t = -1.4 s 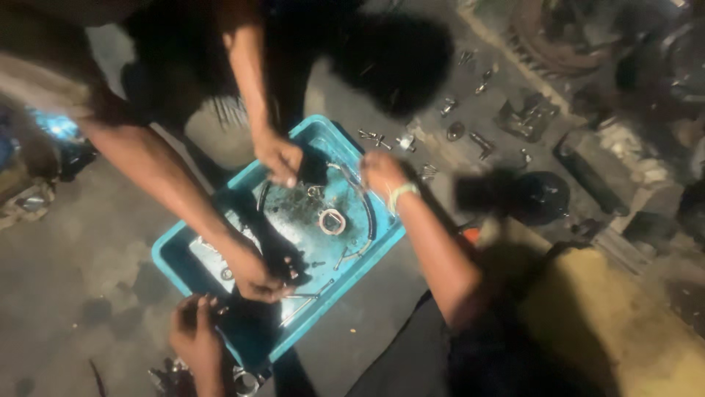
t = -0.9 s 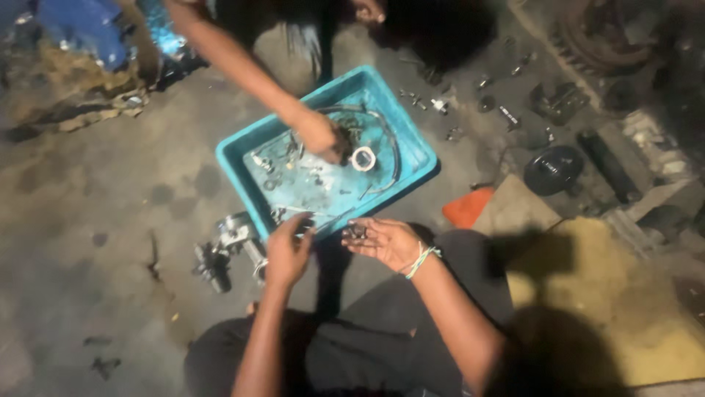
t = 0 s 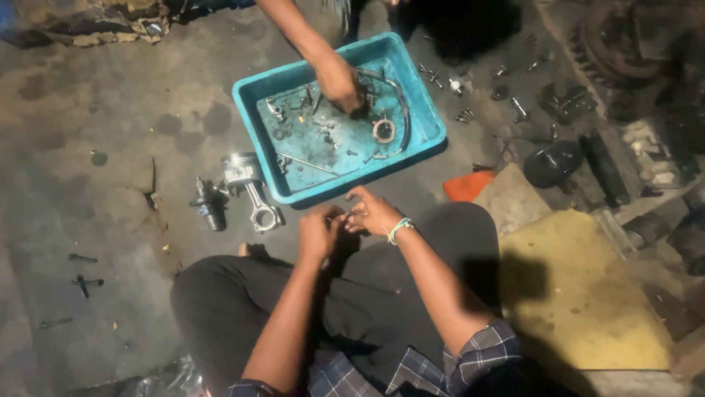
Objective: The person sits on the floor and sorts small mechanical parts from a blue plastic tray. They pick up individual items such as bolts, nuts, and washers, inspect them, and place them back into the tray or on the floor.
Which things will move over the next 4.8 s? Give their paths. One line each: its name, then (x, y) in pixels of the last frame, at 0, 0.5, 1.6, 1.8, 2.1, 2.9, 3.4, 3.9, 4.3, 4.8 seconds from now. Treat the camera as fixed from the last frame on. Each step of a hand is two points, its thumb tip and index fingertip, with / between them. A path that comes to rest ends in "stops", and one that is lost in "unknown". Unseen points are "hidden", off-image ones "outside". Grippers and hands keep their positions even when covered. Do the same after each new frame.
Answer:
small dark metal fitting: (335, 222) (337, 219) (341, 215) (338, 219) (341, 219) (326, 225) (330, 215) (332, 210) stops
small dark bolt: (346, 218) hidden (349, 212) hidden hidden hidden (344, 208) (344, 206) stops
left hand: (341, 217)/(341, 212) (340, 219)/(338, 213) (336, 214)/(335, 209) (337, 217)/(335, 212) (339, 214)/(338, 211) (332, 223)/(328, 221) (328, 218)/(328, 215) (330, 214)/(328, 211) (333, 213)/(331, 207) (332, 209)/(330, 203)
right hand: (350, 220)/(347, 200) (346, 220)/(343, 197) (352, 220)/(347, 195) (362, 213)/(360, 201) (338, 295)/(330, 279) (313, 299)/(306, 294) (343, 215)/(340, 205) (342, 214)/(337, 203) (343, 209)/(338, 202) (342, 207)/(338, 199)

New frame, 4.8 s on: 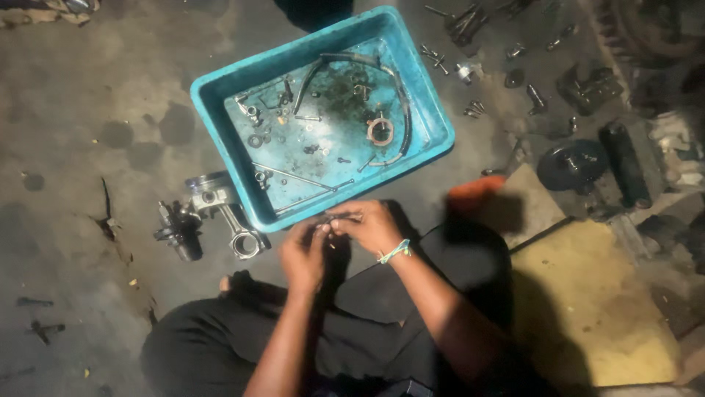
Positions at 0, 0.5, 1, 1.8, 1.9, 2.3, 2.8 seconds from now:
small dark bolt: (340, 217) (338, 216) (339, 213) (333, 130) (304, 116) hidden hidden
right hand: (336, 224)/(331, 212) (332, 226)/(328, 213) (334, 219)/(329, 209) (329, 135)/(325, 126) (310, 120)/(304, 114) (282, 97)/(279, 99) (329, 197)/(331, 189)

